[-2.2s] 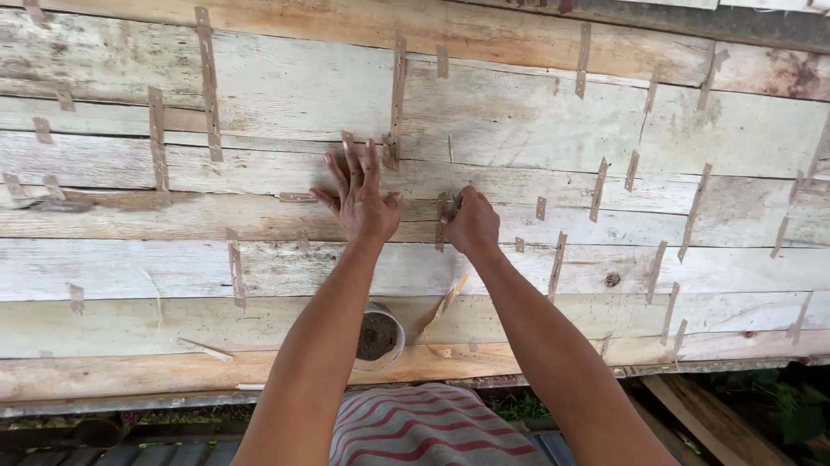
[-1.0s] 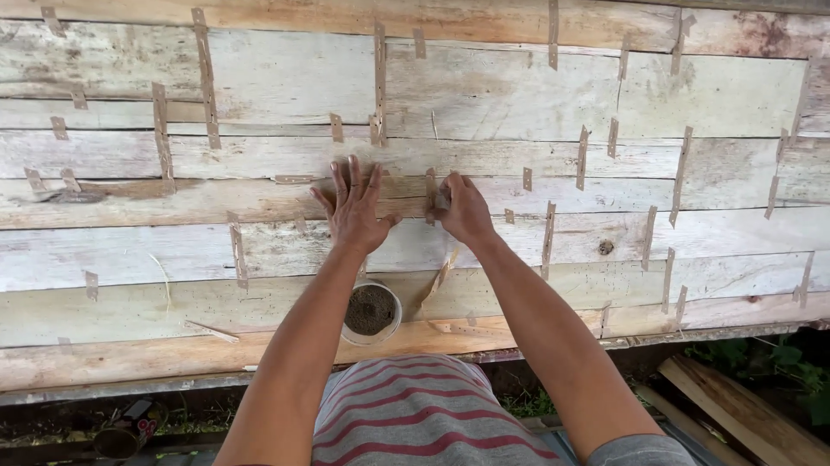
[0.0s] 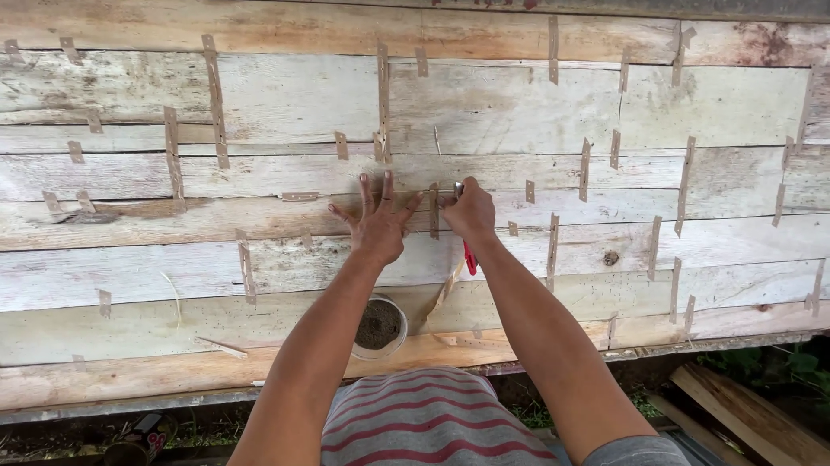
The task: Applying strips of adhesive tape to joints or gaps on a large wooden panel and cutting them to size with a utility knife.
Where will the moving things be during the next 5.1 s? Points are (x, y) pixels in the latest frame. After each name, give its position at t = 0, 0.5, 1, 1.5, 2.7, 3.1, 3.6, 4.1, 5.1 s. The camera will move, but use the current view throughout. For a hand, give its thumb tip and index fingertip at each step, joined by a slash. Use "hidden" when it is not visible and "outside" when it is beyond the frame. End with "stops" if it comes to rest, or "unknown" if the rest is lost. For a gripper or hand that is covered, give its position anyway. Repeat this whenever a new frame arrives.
red utility knife: (466, 236) (473, 237) (443, 321) (460, 340) (455, 256) (455, 243) (450, 236) (485, 262) (447, 294)
left hand: (403, 230)/(420, 195) (404, 228)/(420, 195) (366, 249)/(369, 225) (382, 251)/(387, 225) (424, 214)/(433, 213) (420, 217)/(428, 212) (418, 219)/(427, 214) (417, 217)/(426, 210) (410, 220)/(417, 199)
right hand: (442, 207)/(457, 198) (458, 194)/(467, 200) (398, 328)/(386, 311) (380, 347)/(380, 314) (446, 216)/(440, 195) (440, 215)/(437, 187) (443, 228)/(437, 191) (449, 244)/(437, 216) (409, 293)/(407, 275)

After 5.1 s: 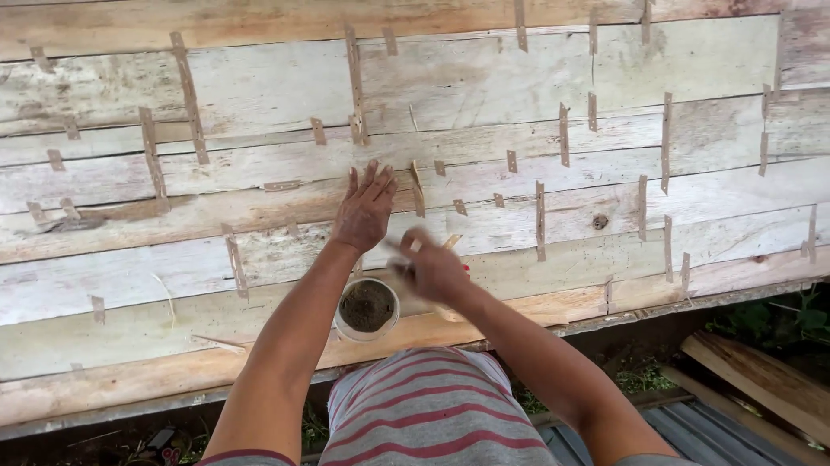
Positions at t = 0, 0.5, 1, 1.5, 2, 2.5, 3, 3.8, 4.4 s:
red utility knife: (434, 269) (427, 202) (441, 218) (442, 216) (440, 189) (439, 171) (447, 202) (457, 209) (454, 208)
left hand: (393, 202)/(397, 181) (398, 191)/(406, 167) (399, 198)/(413, 171) (408, 203)/(419, 180) (413, 221)/(422, 201) (411, 221)/(411, 200) (410, 219)/(417, 206) (408, 226)/(418, 201) (409, 223)/(419, 196)
right hand: (397, 272)/(393, 255) (421, 193)/(411, 160) (433, 216)/(428, 198) (433, 210)/(431, 198) (426, 184)/(438, 174) (416, 170)/(436, 164) (418, 161)/(437, 162) (423, 192)/(438, 168) (427, 181)/(435, 170)

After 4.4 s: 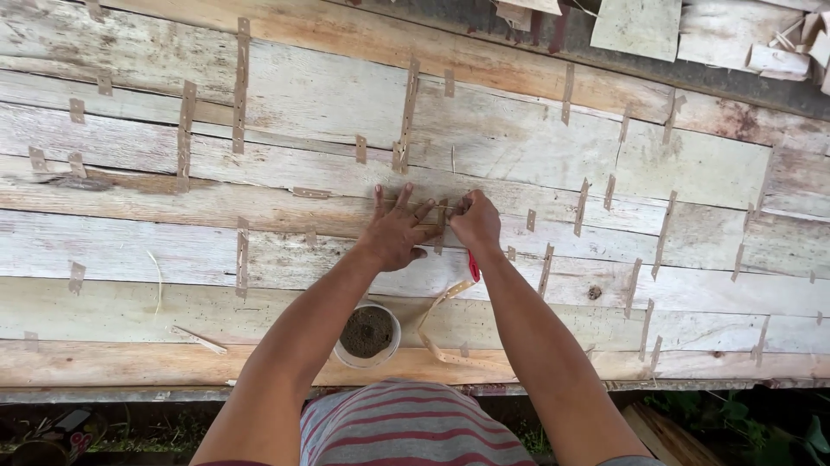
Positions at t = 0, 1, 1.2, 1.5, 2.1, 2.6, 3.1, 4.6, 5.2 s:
red utility knife: (471, 249) (451, 242) (450, 241) (451, 241) (438, 318) (407, 325) (405, 254) (359, 241) (388, 261)
left hand: (428, 254)/(442, 230) (401, 180)/(404, 147) (398, 176)/(402, 151) (400, 169)/(400, 156) (375, 233)/(377, 229) (368, 250)/(362, 230) (401, 179)/(401, 159) (376, 163)/(396, 165) (388, 160)/(396, 155)
right hand: (451, 217)/(460, 209) (432, 199)/(443, 200) (431, 199)/(441, 199) (432, 200)/(441, 200) (393, 315)/(381, 296) (381, 328)/(378, 307) (406, 216)/(420, 187) (367, 202)/(401, 168) (388, 211)/(385, 199)

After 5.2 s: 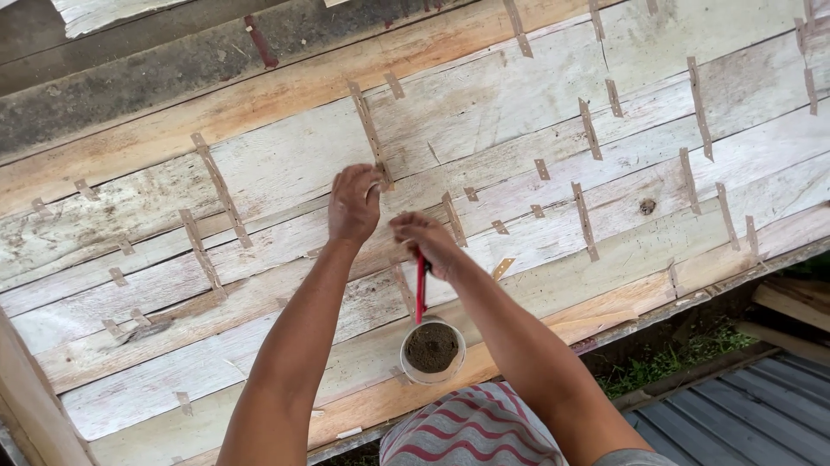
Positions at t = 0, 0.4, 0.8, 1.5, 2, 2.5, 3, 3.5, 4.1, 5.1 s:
red utility knife: (421, 278) (447, 218) (442, 218) (443, 225) (445, 222) (438, 222) (436, 219) (435, 215) (490, 238) (521, 355)
long strip of brown paper tape: (497, 274) (497, 274) (497, 274) (497, 274) (497, 274) (497, 274) (497, 274) (497, 274) (497, 274) (420, 303)
left hand: (378, 187)/(381, 179) (395, 184)/(363, 135) (395, 186)/(362, 130) (395, 197)/(366, 134) (396, 198)/(365, 132) (401, 204)/(364, 131) (401, 204)/(365, 131) (401, 203)/(366, 133) (472, 273)/(460, 268) (451, 327)/(453, 317)
right hand: (399, 234)/(393, 223) (404, 175)/(419, 176) (397, 175)/(418, 171) (392, 187)/(418, 168) (393, 191)/(421, 168) (391, 197)/(419, 167) (396, 193)/(416, 166) (394, 192)/(414, 166) (455, 180)/(465, 180) (485, 354)/(480, 326)

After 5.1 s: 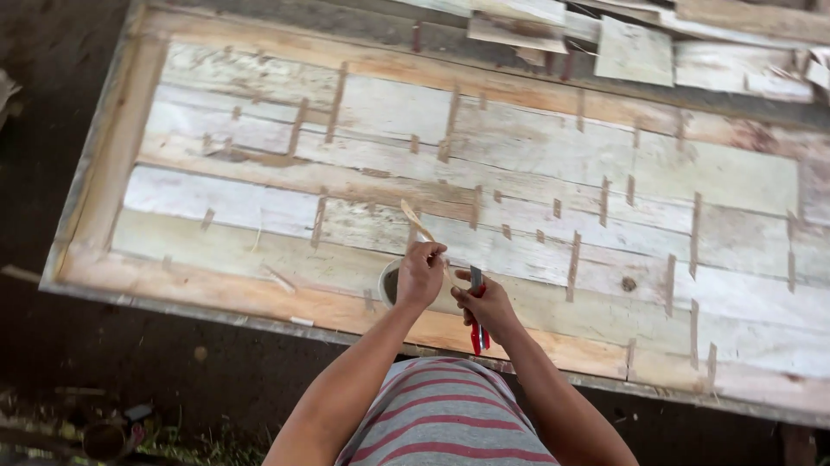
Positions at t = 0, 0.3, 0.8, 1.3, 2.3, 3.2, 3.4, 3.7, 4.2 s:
red utility knife: (477, 312) (455, 301) (430, 273) (345, 297) (340, 157) (333, 55) (306, 90) (291, 157) (305, 232)
plastic cup with brown sponge: (396, 285) (396, 285) (407, 287) (328, 268) (331, 126) (337, 16) stops
long strip of brown paper tape: (424, 230) (410, 273) (377, 242) (297, 224) (273, 147) (290, 95) (295, 112) (293, 132) (274, 222)
left hand: (438, 256)/(443, 249) (391, 264)/(395, 255) (371, 266)/(361, 240) (279, 250)/(275, 230) (242, 128)/(242, 116) (272, 66)/(274, 58) (261, 77)/(274, 78) (257, 133)/(281, 144) (255, 214)/(258, 198)
right hand: (451, 290)/(457, 278) (426, 287)/(432, 283) (413, 282)/(436, 253) (331, 276)/(343, 271) (333, 135)/(343, 134) (330, 26)/(339, 31) (280, 84)/(297, 75) (281, 154)/(283, 146) (287, 234)/(291, 234)

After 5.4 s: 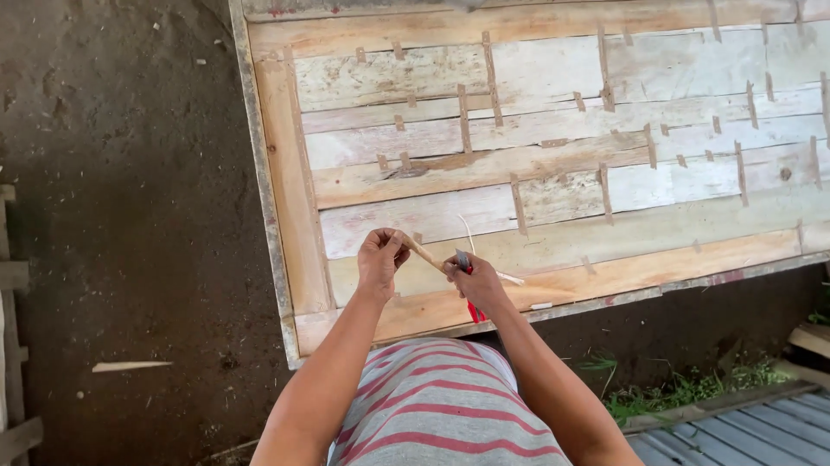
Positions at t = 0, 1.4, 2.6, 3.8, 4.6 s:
red utility knife: (469, 285) (464, 249) (469, 247) (427, 276) (427, 316)
long strip of brown paper tape: (425, 255) (436, 222) (452, 238) (402, 264) (394, 303)
left hand: (400, 232)/(395, 236) (427, 195)/(414, 181) (458, 193)/(439, 161) (331, 298)/(299, 258) (333, 306)/(299, 262)
right hand: (447, 267)/(447, 266) (443, 235)/(443, 236) (445, 227)/(448, 231) (399, 261)/(404, 262) (396, 307)/(401, 306)

